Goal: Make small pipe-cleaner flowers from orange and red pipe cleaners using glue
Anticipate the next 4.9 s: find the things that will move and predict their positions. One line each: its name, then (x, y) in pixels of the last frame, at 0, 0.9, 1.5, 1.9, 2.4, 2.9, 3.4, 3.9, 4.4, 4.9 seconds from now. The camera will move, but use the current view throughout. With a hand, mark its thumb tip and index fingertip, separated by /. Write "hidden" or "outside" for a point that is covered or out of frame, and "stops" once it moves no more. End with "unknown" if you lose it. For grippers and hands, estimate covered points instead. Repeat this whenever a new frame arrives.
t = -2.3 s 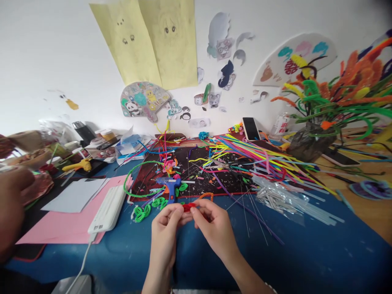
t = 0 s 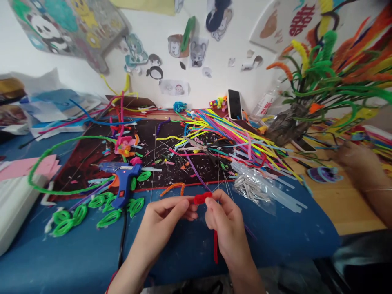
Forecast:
red pipe cleaner: (203, 198) (190, 202) (188, 205) (186, 204) (182, 216) (187, 204) (186, 203) (188, 203) (183, 203) (187, 200)
left hand: (191, 201)/(197, 205) (171, 191)/(188, 197) (185, 202)/(189, 197) (183, 203)/(186, 203) (183, 202)/(183, 209) (184, 205)/(184, 202) (183, 202)/(183, 203) (186, 206)/(185, 204) (185, 203)/(183, 201) (185, 200)/(187, 204)
right hand: (207, 197)/(209, 208) (195, 203)/(195, 210) (192, 205)/(190, 209) (191, 206)/(187, 208) (186, 213)/(184, 222) (190, 207)/(186, 214) (191, 209)/(188, 208) (191, 205)/(190, 209) (192, 205)/(190, 209) (192, 201)/(190, 203)

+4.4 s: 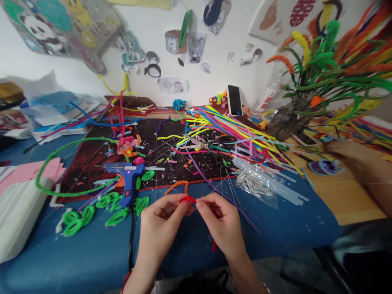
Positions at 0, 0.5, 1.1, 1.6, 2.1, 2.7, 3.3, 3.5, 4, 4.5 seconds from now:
red pipe cleaner: (188, 200) (192, 197) (185, 206) (175, 199) (174, 195) (196, 216) (185, 194) (191, 202) (185, 215) (191, 219)
left hand: (190, 201)/(188, 198) (190, 198)/(192, 201) (189, 209)/(183, 201) (181, 203)/(177, 195) (173, 199)/(171, 194) (196, 211)/(197, 218) (185, 202)/(187, 196) (190, 206)/(191, 202) (185, 213)/(183, 212) (187, 215)/(190, 209)
right hand: (196, 202)/(194, 206) (196, 198)/(194, 200) (189, 199)/(186, 202) (186, 198)/(180, 203) (188, 195)/(180, 200) (191, 199)/(191, 198) (193, 193)/(187, 198) (195, 194)/(190, 198) (197, 213)/(182, 217) (203, 219)/(189, 223)

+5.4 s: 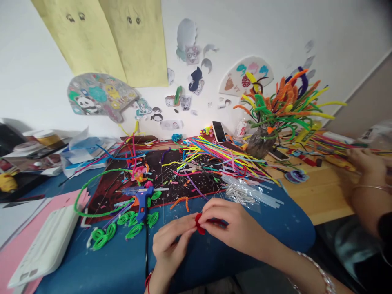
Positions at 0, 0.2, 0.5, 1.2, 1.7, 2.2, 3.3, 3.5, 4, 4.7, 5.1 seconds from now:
red pipe cleaner: (200, 223) (197, 219) (198, 221) (194, 202) (207, 216) (213, 230) (199, 213) (205, 225) (207, 229) (195, 218) (203, 223)
left hand: (191, 228)/(198, 225) (192, 223)/(194, 219) (200, 221)/(200, 216) (194, 204)/(190, 204) (205, 212)/(205, 214) (216, 229)/(214, 227) (201, 214)/(199, 214) (205, 218)/(207, 222) (206, 227)/(207, 233) (195, 220)/(196, 224) (200, 222)/(200, 223)
right hand: (203, 223)/(199, 228) (202, 219)/(199, 226) (203, 217)/(204, 222) (203, 209)/(200, 210) (212, 214)/(212, 217) (214, 224)/(213, 231) (209, 213)/(202, 216) (210, 218)/(205, 225) (212, 221)/(205, 221) (205, 229)/(195, 218) (210, 220)/(201, 221)

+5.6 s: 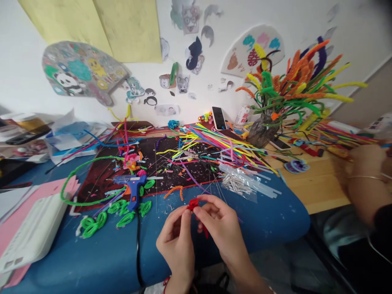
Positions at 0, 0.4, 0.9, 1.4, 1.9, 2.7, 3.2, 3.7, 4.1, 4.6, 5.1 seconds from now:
red pipe cleaner: (194, 204) (195, 204) (193, 207) (192, 204) (194, 211) (191, 202) (194, 203) (184, 195) (186, 203) (191, 215) (192, 202)
left hand: (187, 212)/(186, 209) (192, 209)/(193, 210) (197, 207)/(196, 215) (193, 207)/(194, 211) (193, 214)/(196, 222) (187, 203)/(190, 206) (187, 205)/(193, 204) (182, 198)/(181, 198) (186, 207)/(188, 209) (194, 214)/(192, 213) (192, 207)/(190, 204)
right hand: (194, 206)/(196, 201) (197, 204)/(195, 205) (201, 205)/(196, 208) (196, 202)/(192, 204) (194, 207)/(193, 214) (197, 199)/(193, 203) (200, 201)/(193, 205) (190, 204)/(190, 200) (196, 201)/(192, 205) (195, 204)/(190, 208) (200, 197)/(195, 200)

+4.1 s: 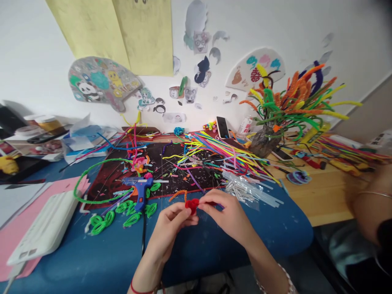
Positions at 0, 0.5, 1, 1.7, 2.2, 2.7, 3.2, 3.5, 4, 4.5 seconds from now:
red pipe cleaner: (192, 205) (196, 216) (197, 205) (207, 232) (209, 236) (210, 237) (207, 237) (206, 230) (204, 216) (199, 227)
left hand: (192, 208)/(194, 211) (199, 216)/(198, 215) (197, 209)/(195, 207) (210, 229)/(208, 231) (213, 233)/(211, 232) (215, 236)/(215, 237) (212, 235)/(214, 239) (203, 225)/(211, 228) (209, 218)/(209, 228) (204, 225)/(204, 237)
right hand: (201, 204)/(198, 207) (200, 207)/(196, 210) (205, 201)/(200, 203) (216, 225)/(207, 228) (216, 233)/(212, 238) (217, 235)/(212, 234) (218, 232)/(215, 234) (220, 227)/(216, 231) (217, 220)/(214, 224) (203, 219)/(205, 222)

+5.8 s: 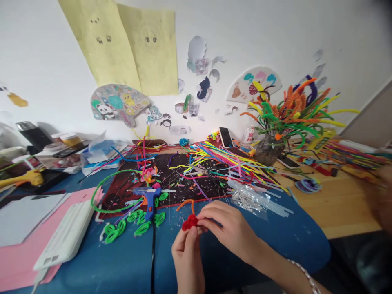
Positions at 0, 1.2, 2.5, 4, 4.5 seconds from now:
left hand: (195, 225)/(197, 226) (197, 217)/(192, 214) (194, 216)/(191, 214) unknown

